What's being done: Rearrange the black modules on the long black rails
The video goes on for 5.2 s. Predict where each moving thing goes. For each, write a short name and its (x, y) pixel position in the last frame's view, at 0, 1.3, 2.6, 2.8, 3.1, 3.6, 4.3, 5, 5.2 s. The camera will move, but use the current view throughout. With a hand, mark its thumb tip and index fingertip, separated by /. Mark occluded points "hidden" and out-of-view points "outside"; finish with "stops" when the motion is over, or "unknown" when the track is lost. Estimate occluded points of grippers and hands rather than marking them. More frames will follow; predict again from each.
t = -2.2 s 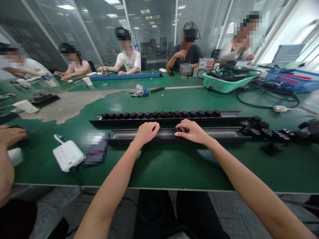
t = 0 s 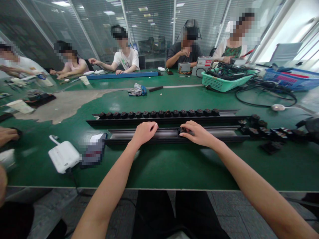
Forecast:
black socket module: (182, 131) (187, 131) (189, 131) (190, 131) (191, 130) (191, 131) (193, 130) stops
right hand: (180, 134)/(179, 130) (185, 134)/(185, 130) (188, 134)/(188, 130) (188, 133)/(189, 130) (189, 134)/(190, 130) (190, 133)/(190, 130) (191, 133)/(191, 130) stops

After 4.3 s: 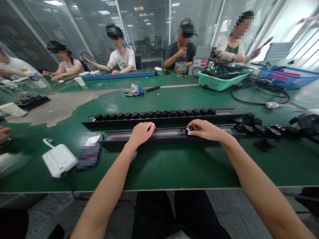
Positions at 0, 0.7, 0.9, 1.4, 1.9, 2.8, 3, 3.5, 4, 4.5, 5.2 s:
black socket module: (189, 130) (191, 130) (191, 131) (193, 131) (193, 131) (194, 130) (195, 130) (196, 130) (198, 130) (200, 130) (202, 129)
right hand: (188, 133)/(188, 129) (190, 133)/(190, 129) (190, 133)/(191, 129) (191, 133)/(192, 129) (193, 133)/(193, 129) (193, 133)/(194, 130) (194, 133)/(193, 129) (195, 132)/(194, 128) (197, 132)/(197, 128) (199, 132)/(199, 128) (202, 132)/(201, 128)

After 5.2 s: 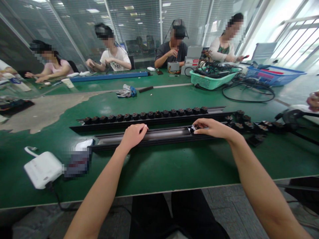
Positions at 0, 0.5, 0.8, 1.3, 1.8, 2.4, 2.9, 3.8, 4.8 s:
black socket module: (194, 129) (195, 129) (196, 129) (196, 129) (197, 129) (197, 128) (198, 128) stops

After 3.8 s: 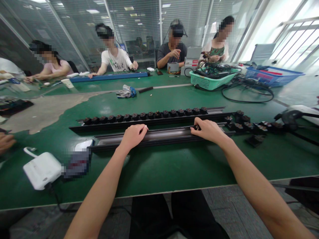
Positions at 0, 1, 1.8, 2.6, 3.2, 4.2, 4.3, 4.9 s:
black socket module: (197, 128) (199, 127) (201, 127) (202, 127) (204, 127) (208, 126) stops
right hand: (192, 129)/(195, 127) (194, 128)/(198, 127) (196, 129)/(200, 127) (196, 128)/(200, 127) (197, 128)/(201, 127) (202, 128)/(206, 126) (203, 127)/(207, 126) (204, 128)/(209, 126)

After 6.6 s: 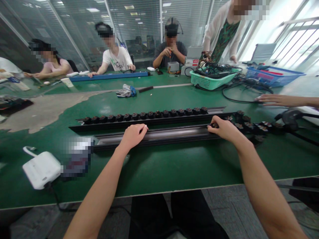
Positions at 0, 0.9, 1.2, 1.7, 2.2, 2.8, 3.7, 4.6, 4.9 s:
black socket module: (214, 125) (216, 125) (217, 125) (219, 125) (219, 125) (223, 124) (225, 124) (229, 123) (230, 123)
right hand: (207, 128)/(212, 126) (210, 127)/(215, 125) (210, 127)/(216, 125) (212, 127)/(217, 126) (212, 127)/(217, 125) (215, 127)/(220, 125) (217, 126)/(221, 125) (221, 125)/(226, 124) (222, 125)/(227, 124)

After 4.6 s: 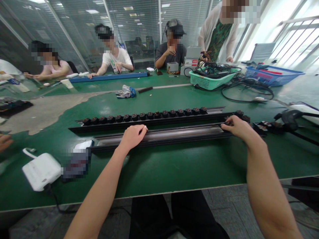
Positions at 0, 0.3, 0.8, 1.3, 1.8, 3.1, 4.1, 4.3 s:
black socket module: (229, 123) (230, 123) (233, 122) (239, 123) (239, 121) hidden hidden hidden
left hand: (146, 129)/(147, 132) (145, 129)/(148, 132) (145, 129)/(148, 132) (146, 129)/(147, 132) (146, 129)/(148, 132) (128, 117)/(139, 125) (130, 121)/(139, 128) (131, 121)/(139, 129)
right hand: (221, 125)/(226, 124) (222, 125)/(227, 124) (226, 125)/(230, 123) (231, 124)/(236, 123) (230, 118)/(237, 119) unknown

